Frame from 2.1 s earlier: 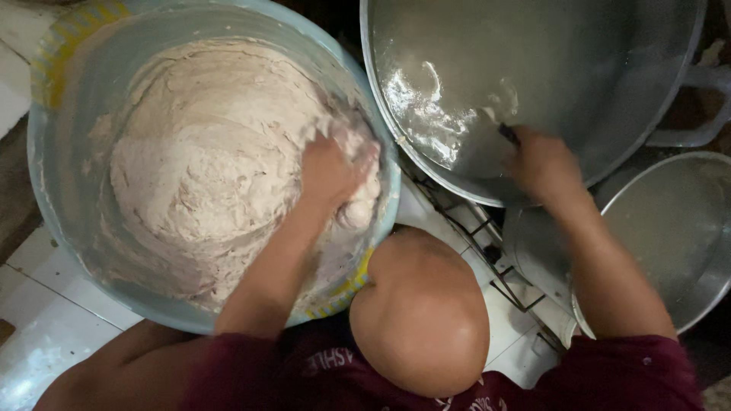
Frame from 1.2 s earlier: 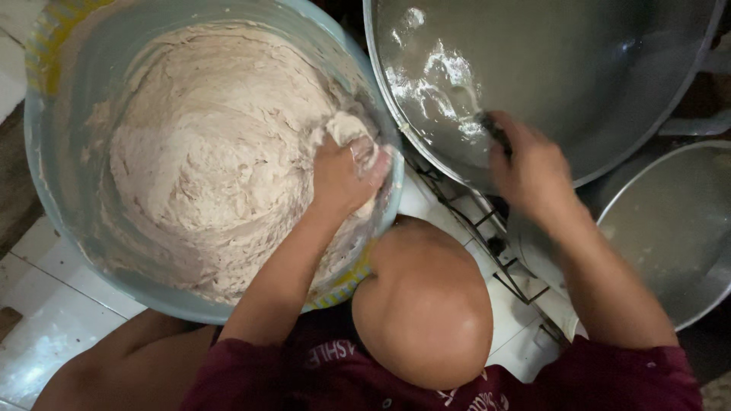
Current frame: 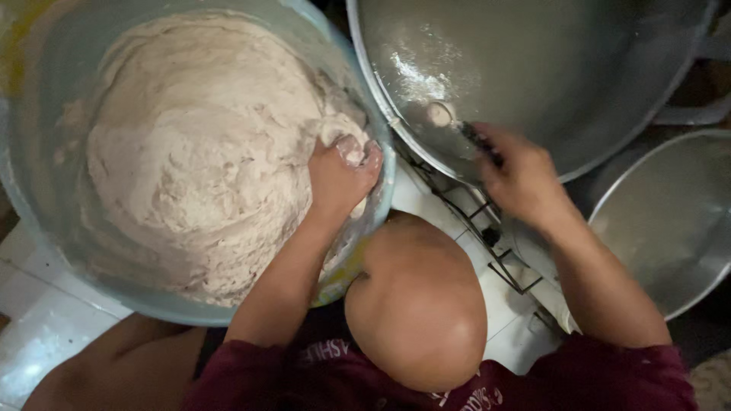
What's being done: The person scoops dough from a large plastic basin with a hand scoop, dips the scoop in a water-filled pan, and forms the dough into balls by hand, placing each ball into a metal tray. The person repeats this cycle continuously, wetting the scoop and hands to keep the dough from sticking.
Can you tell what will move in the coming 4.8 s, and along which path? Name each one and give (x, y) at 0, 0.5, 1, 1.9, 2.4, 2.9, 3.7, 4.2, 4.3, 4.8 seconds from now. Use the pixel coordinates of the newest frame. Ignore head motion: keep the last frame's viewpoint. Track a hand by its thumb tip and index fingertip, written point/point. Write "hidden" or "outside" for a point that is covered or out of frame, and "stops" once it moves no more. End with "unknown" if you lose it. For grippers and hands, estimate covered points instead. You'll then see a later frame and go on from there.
white scoop with dark patterned handle: (464, 128) (407, 175) (477, 127) (415, 165) (489, 102) (476, 105) (412, 167) (458, 135) (458, 140) (466, 123)
left hand: (373, 144)/(363, 145) (393, 164)/(382, 158) (375, 147)/(368, 149) (332, 210)/(298, 159) (343, 234)/(323, 217) (365, 121)/(357, 126) (377, 162)/(360, 129) (369, 136)/(362, 141) (367, 133)/(358, 143) (370, 149)/(358, 143)
right hand: (481, 155)/(478, 118) (426, 199)/(418, 168) (488, 155)/(490, 122) (441, 188)/(420, 162) (493, 132)/(495, 102) (487, 135)/(492, 106) (439, 190)/(423, 162) (469, 162)/(461, 135) (464, 166)/(455, 134) (480, 152)/(480, 121)

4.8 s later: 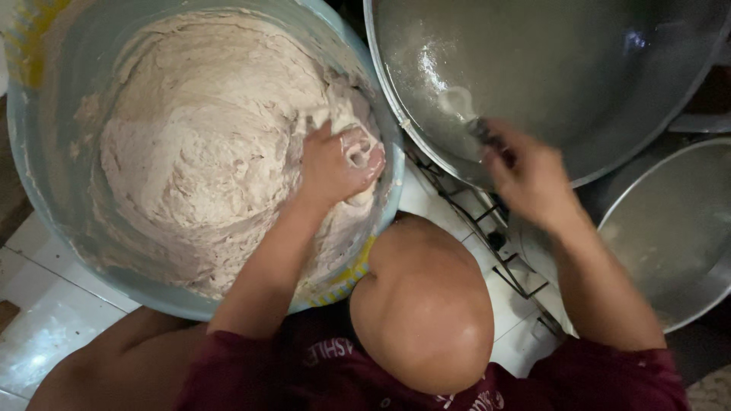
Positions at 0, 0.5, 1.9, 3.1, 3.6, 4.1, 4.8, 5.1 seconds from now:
white scoop with dark patterned handle: (475, 126) (446, 147) (420, 181) (450, 144) (507, 97) (417, 173) (499, 111) (512, 106)
mound of pale dough: (224, 143) (224, 143) (224, 147) (224, 144) (228, 147) (226, 145) (241, 162) (230, 151)
left hand: (378, 150)/(366, 143) (385, 143)/(369, 149) (400, 168)/(389, 148) (376, 184)/(375, 151) (392, 153)/(374, 164) (406, 158)/(395, 148) (382, 208)/(354, 174) (393, 123)/(358, 96)
right hand: (488, 156)/(490, 124) (473, 174)/(466, 148) (444, 202)/(430, 173) (467, 171)/(460, 143) (506, 135)/(514, 106) (438, 195)/(428, 163) (517, 138)/(518, 109) (519, 136)/(529, 109)

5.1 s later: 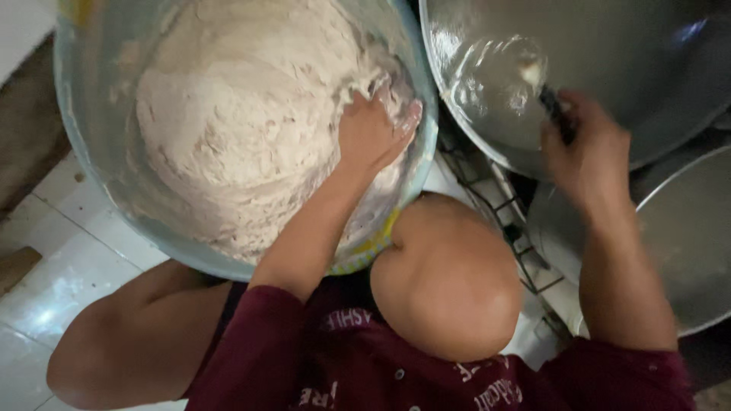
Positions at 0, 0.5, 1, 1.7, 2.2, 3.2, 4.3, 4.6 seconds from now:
white scoop with dark patterned handle: (545, 95) (456, 142) (482, 134) (444, 157) (524, 113) (498, 85) (439, 153) (487, 113)
left hand: (420, 103)/(387, 74) (427, 129)/(407, 123) (406, 126)/(396, 122) (429, 144)/(421, 134) (415, 130)/(405, 132) (336, 88)/(293, 83) (417, 131)/(411, 122) (412, 124)/(399, 116)
right hand: (548, 127)/(562, 99) (470, 169)/(470, 141) (493, 167)/(497, 129) (462, 183)/(453, 150) (530, 147)/(537, 111) (504, 103)/(495, 82) (463, 177)/(450, 151) (500, 140)/(502, 104)

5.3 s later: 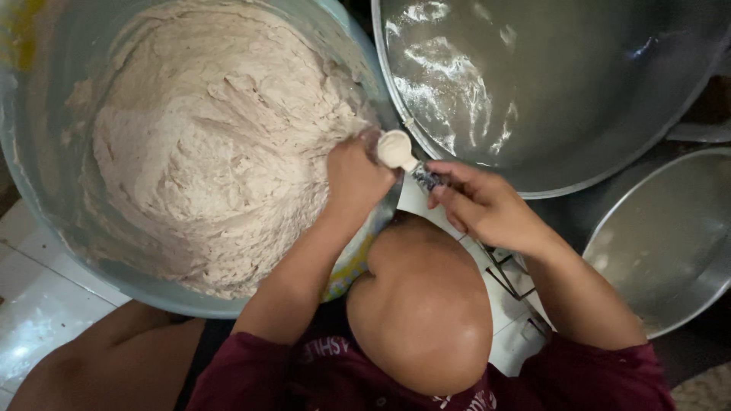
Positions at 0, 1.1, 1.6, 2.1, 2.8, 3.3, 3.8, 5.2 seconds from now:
white scoop with dark patterned handle: (417, 170) (421, 151) (468, 55) (420, 151) (477, 99) (408, 164) (479, 95) (413, 167)
left hand: (395, 158)/(381, 141) (383, 167)/(353, 142) (380, 138)/(359, 138) (395, 141)/(374, 139) (384, 132)/(372, 138) (390, 147)/(383, 136) (384, 137)/(375, 145) (393, 156)/(386, 148)
right hand: (441, 193)/(427, 165) (446, 169)/(426, 150) (472, 88)/(483, 61) (443, 181)/(438, 150) (483, 128)/(485, 101) (434, 186)/(421, 160) (484, 127)/(483, 99) (431, 192)/(422, 159)

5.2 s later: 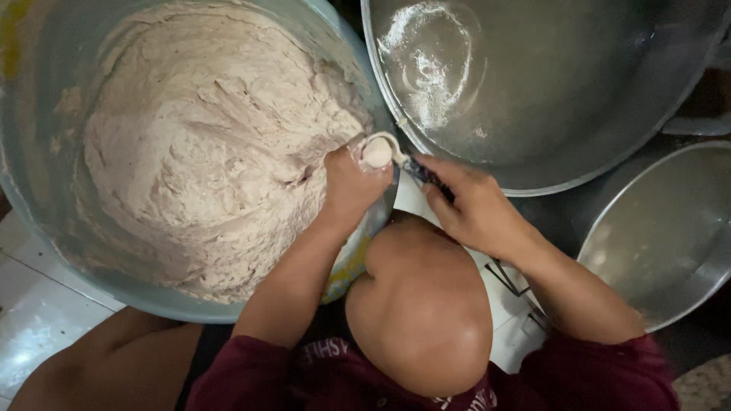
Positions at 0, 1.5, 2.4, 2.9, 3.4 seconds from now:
white scoop with dark patterned handle: (409, 166) hidden (591, 274) hidden hidden
wooden-handled utensil: hidden hidden hidden outside (545, 406)
mound of pale dough: (214, 144) (222, 130) (173, 100) (155, 16) (141, 10)
left hand: (389, 154)/(382, 147) (303, 161)/(289, 147) (270, 128)/(254, 110) (218, 91)/(203, 73) (211, 96)/(197, 79)
right hand: (427, 191)/(418, 157) outside/(339, 371) (591, 320)/(611, 302) unknown

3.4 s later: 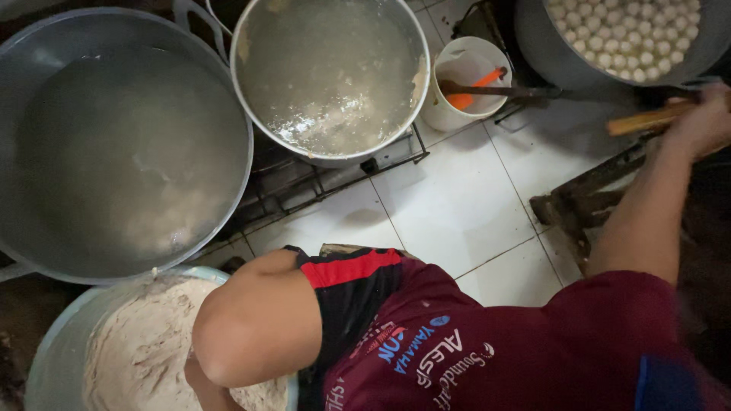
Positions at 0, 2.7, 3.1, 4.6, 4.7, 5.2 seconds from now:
white scoop with dark patterned handle: hidden hidden hidden (278, 218) (277, 192) (276, 211)
mound of pale dough: (151, 352) (247, 318) (252, 328) (227, 356) stops
left hand: (219, 331)/(212, 333) (158, 397)/(149, 409) (143, 276)/(130, 295) (281, 241)/(262, 244) (272, 243)/(262, 248) (268, 231)/(266, 240)

